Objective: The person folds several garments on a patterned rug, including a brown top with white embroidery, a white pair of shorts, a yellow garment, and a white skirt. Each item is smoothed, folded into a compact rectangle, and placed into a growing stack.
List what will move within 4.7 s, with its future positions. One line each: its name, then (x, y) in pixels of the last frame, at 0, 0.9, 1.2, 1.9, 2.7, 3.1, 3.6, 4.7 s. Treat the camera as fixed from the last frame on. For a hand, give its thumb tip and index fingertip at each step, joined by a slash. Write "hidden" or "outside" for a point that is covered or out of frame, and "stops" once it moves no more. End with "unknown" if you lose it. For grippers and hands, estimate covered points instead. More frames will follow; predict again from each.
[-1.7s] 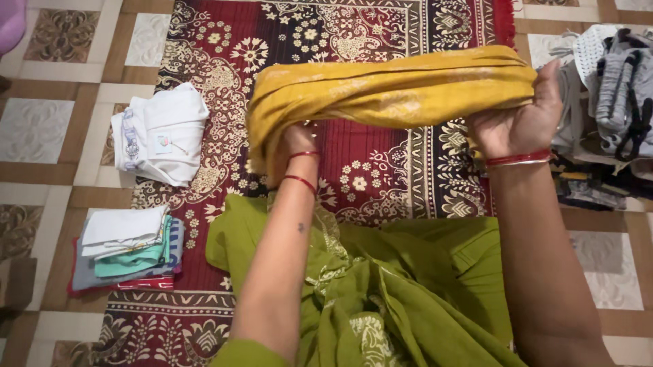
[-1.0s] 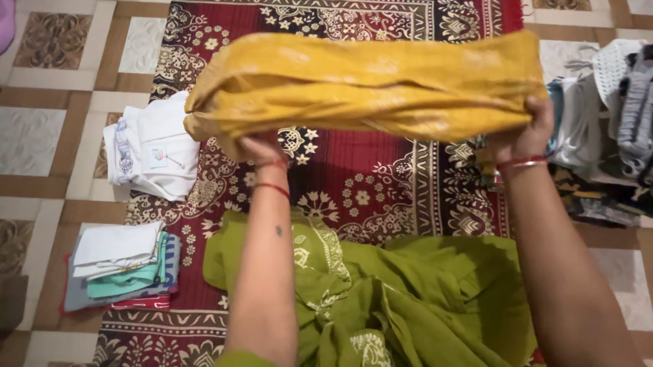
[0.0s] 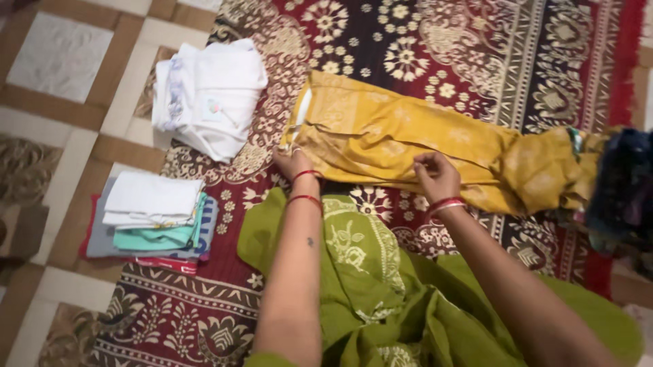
yellow patterned garment: (423, 145) (414, 142) (415, 145) (424, 144) (433, 147) (436, 149) (436, 151) (441, 156)
left hand: (292, 147)/(275, 144) (284, 143)/(278, 147) (286, 135)/(282, 132) (286, 135)/(291, 132) (364, 158)/(365, 155) (331, 142)/(334, 136) (356, 131)/(362, 102) (336, 128)/(300, 110)
right hand: (417, 164)/(418, 160) (328, 151)/(327, 147) (315, 162)/(319, 125) (339, 124)/(339, 94) (395, 159)/(393, 143) (396, 154)/(392, 138) (386, 140)/(390, 125) (369, 184)/(384, 143)

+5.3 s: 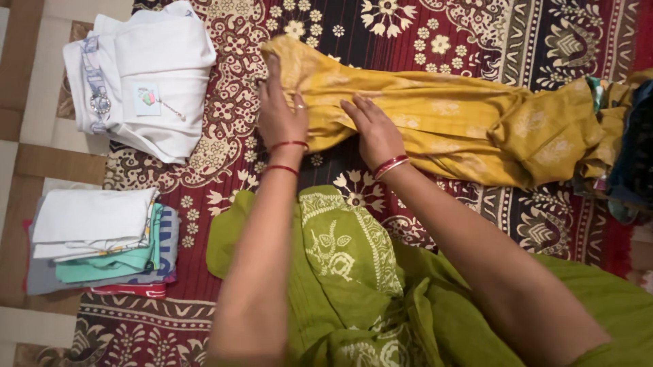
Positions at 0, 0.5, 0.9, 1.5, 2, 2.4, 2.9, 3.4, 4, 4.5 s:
yellow patterned garment: (434, 124) (383, 124) (371, 121) (371, 125) (381, 124) (376, 123) (358, 124) (358, 120) (336, 120) (324, 118)
left hand: (295, 95)/(272, 55) (262, 103)/(230, 55) (397, 136)/(386, 99) (428, 146)/(420, 108) (483, 160)/(478, 120) (476, 163)/(466, 120) (479, 153)/(468, 121) (455, 114)/(458, 104) (408, 127)/(384, 90) (432, 144)/(431, 109)
right hand: (365, 126)/(341, 102) (310, 135)/(313, 97) (407, 135)/(428, 106) (517, 130)/(527, 115) (551, 133)/(586, 117) (544, 136)/(564, 132) (521, 154)/(518, 154) (519, 138)/(532, 135) (455, 157)/(454, 148) (465, 145)/(472, 134)

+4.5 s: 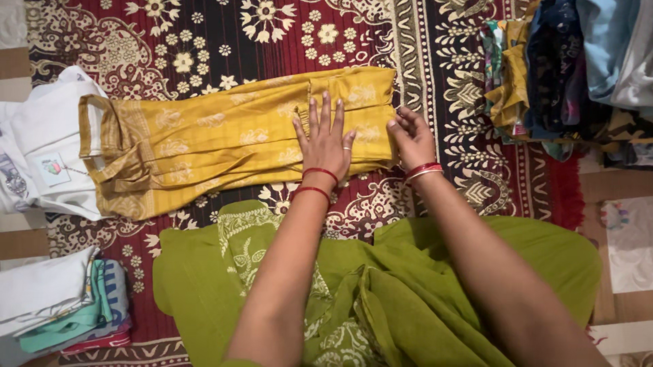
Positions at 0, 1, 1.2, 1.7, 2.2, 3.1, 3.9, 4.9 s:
yellow patterned garment: (245, 138) (298, 138) (297, 139) (294, 137) (295, 136) (357, 124) (318, 125) (325, 128)
left hand: (353, 133)/(341, 100) (332, 106)/(369, 102) (295, 110)/(323, 113) (338, 104)/(312, 67) (357, 130)/(345, 96) (384, 109)/(386, 84) (288, 115)/(266, 88) (330, 121)/(315, 89)
right hand: (392, 123)/(401, 110) (373, 126)/(382, 91) (333, 146)/(342, 114) (348, 153)/(362, 119) (354, 151)/(360, 118) (415, 105)/(421, 79) (336, 125)/(338, 100) (333, 129)/(337, 95)

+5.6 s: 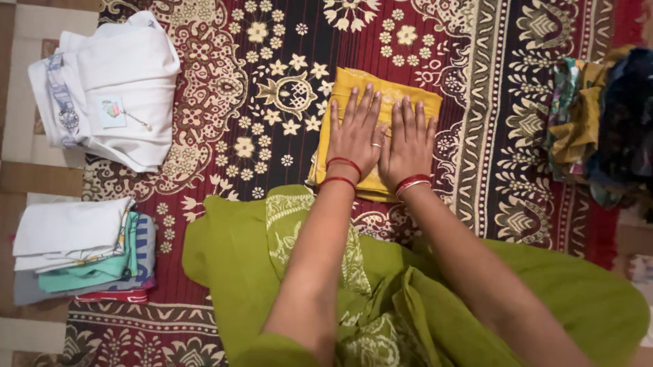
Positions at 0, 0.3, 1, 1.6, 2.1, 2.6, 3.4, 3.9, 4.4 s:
yellow patterned garment: (377, 135) (376, 138) (383, 129) (369, 125) (357, 115) (279, 118) (217, 126) (216, 123) (196, 167)
white pleated skirt: (107, 94) (107, 94) (107, 94) (107, 94) (107, 94) (107, 94) (132, 102) (76, 119) (222, 92)
left hand: (381, 127)/(377, 94) (372, 121)/(368, 92) (347, 133)/(328, 114) (317, 115)/(324, 112) (283, 118)/(341, 108) (224, 100)/(259, 90) (165, 123)/(130, 160) (144, 75)/(92, 60) (310, 149)/(304, 123)
right hand: (386, 137)/(399, 105) (387, 131)/(403, 100) (418, 128)/(444, 120) (385, 124)/(379, 111) (411, 114)/(382, 85) (338, 111)/(320, 89) (267, 123)/(269, 99) (231, 143)/(234, 124) (364, 107)/(337, 104)

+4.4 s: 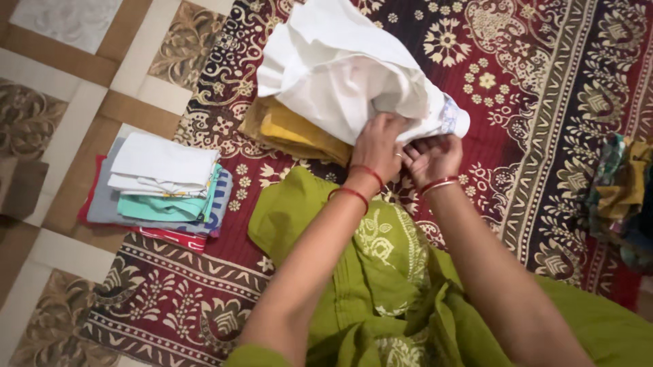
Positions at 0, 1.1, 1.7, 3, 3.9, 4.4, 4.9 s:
yellow patterned garment: (294, 131) (325, 107) (345, 108) (263, 81) stops
white pleated skirt: (352, 73) (491, 122) (495, 122) (480, 118) (504, 144) (485, 148) (492, 160)
left hand: (400, 147)/(406, 122) (393, 130)/(383, 103) (320, 110)/(281, 99) (405, 154)/(401, 131) (498, 234)/(510, 212) (488, 239)/(498, 213) (464, 202)/(456, 196)
right hand: (449, 129)/(420, 122) (489, 167)/(479, 165) (374, 134)/(397, 113) (426, 159)/(426, 143) (500, 237)/(501, 223) (517, 223)/(523, 212) (503, 250)/(505, 222)

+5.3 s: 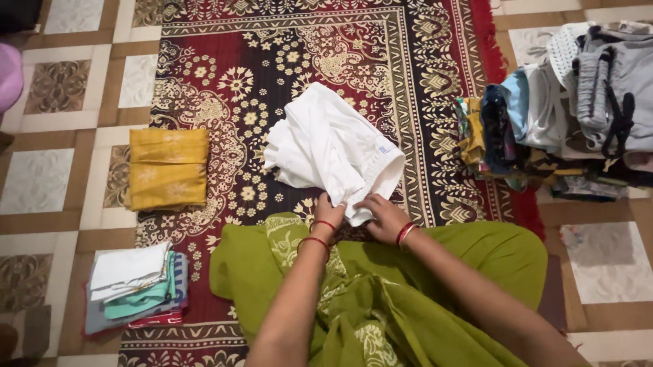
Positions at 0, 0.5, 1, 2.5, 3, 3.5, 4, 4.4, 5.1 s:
white pleated skirt: (332, 148) (333, 154) (331, 145) (355, 165) (356, 169) (355, 152) (350, 75) (349, 142) (346, 141)
left hand: (345, 202)/(332, 192) (351, 204)/(337, 191) (353, 207)/(335, 167) (361, 161)/(335, 128) (367, 178)/(328, 127) (351, 136)/(337, 105) (306, 48)/(302, 35) (326, 216)/(328, 189) (333, 218)/(335, 198)
right hand: (371, 222)/(356, 204) (374, 205)/(373, 196) (369, 206)/(371, 201) (392, 149)/(386, 149) (374, 168)/(373, 152) (395, 160)/(401, 134) (420, 60)/(424, 45) (399, 214)/(397, 190) (396, 207)/(389, 196)

